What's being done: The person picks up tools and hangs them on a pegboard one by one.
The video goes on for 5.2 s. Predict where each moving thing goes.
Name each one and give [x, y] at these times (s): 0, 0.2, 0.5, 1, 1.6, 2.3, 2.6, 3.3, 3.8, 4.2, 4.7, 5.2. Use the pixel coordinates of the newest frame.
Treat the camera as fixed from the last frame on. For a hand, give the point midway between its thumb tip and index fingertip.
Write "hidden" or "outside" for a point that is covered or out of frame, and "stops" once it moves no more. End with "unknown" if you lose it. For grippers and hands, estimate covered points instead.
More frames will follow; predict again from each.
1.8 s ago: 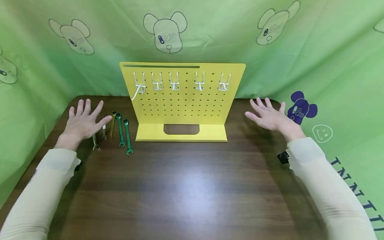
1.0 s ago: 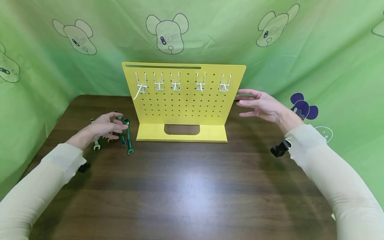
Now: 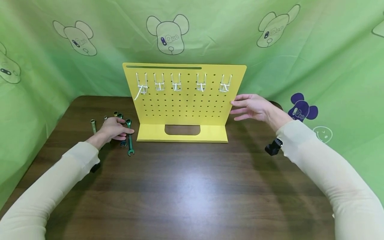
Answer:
large green wrench: [130, 137] [128, 138] [127, 138] [123, 137] [128, 135] [154, 137] [169, 141] [205, 136] [220, 118] [225, 113] [223, 113] [222, 112]
left hand: [139, 126] [139, 128] [139, 129] [136, 125] [139, 122] [167, 124] [184, 129] [220, 126] [235, 107] [240, 102] stops

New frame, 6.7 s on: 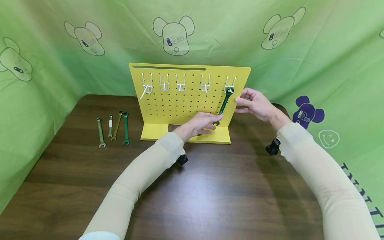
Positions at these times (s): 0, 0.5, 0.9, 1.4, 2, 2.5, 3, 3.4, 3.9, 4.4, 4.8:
left hand: [232, 118] [232, 115] [232, 120] [229, 125] [181, 121] [141, 113] [135, 116] [136, 119] stops

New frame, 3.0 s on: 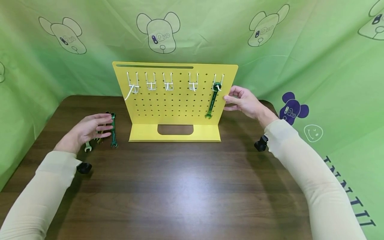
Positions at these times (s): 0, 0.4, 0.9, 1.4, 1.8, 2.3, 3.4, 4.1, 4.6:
smaller green wrench: [114, 131] [114, 131] [114, 131] [113, 131] [113, 131] [111, 132] [127, 133] [137, 136] [164, 134]
left hand: [122, 116] [124, 120] [125, 122] [125, 123] [124, 122] [123, 122] [140, 124] [152, 126] [179, 125]

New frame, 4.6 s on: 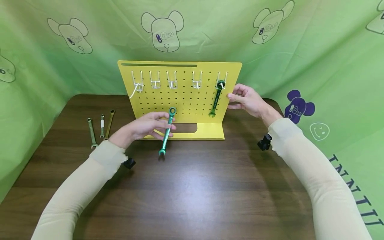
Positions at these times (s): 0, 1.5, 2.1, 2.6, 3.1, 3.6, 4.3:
smaller green wrench: [167, 132] [196, 109] [195, 104] [195, 100] stops
left hand: [183, 123] [211, 101] [205, 115] [206, 113] [206, 118] [205, 120] [177, 120]

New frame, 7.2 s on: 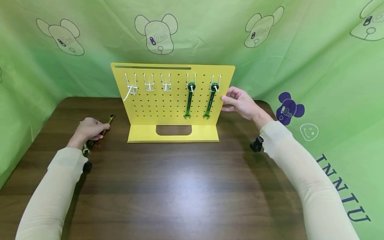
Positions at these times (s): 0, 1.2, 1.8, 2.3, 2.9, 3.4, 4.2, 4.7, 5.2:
gold wrench: [105, 131] [104, 120] [119, 133] [146, 127] [160, 113] [164, 111] [165, 108] [166, 106] [166, 104]
left hand: [117, 130] [118, 118] [131, 133] [157, 128] [171, 116] [174, 113] [177, 119] [178, 116] [178, 113]

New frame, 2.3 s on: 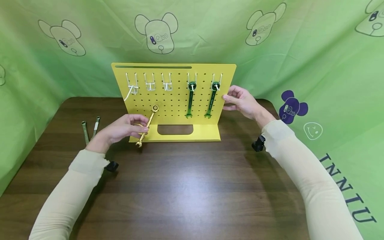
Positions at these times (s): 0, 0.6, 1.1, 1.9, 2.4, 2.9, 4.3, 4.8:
gold wrench: [147, 127] [161, 113] [165, 111] [166, 107] [167, 106] [167, 104] [167, 100] [168, 99]
left hand: [158, 128] [172, 116] [175, 112] [178, 118] [179, 116] [179, 112] [179, 122] [171, 121]

